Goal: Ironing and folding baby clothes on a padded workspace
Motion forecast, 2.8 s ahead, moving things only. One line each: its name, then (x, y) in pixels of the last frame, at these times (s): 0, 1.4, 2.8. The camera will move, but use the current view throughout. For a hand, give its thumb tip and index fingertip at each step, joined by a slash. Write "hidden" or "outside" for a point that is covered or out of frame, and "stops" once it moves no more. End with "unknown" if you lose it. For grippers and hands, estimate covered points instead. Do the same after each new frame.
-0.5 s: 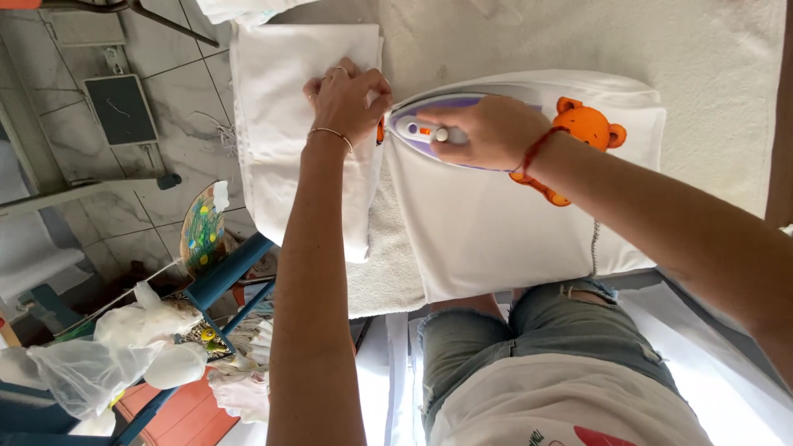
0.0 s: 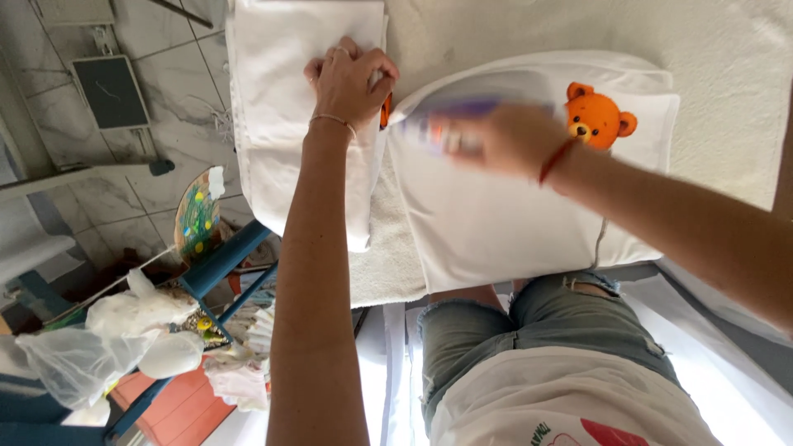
purple and white iron: (468, 128) (652, 210) (598, 137)
white baby garment with orange bear print: (527, 186) (541, 184) (546, 186)
left hand: (384, 79)/(393, 81) (478, 206)/(455, 178) (478, 204)/(456, 175)
right hand: (449, 153)/(427, 121) (659, 198)/(684, 164) (603, 123)/(615, 86)

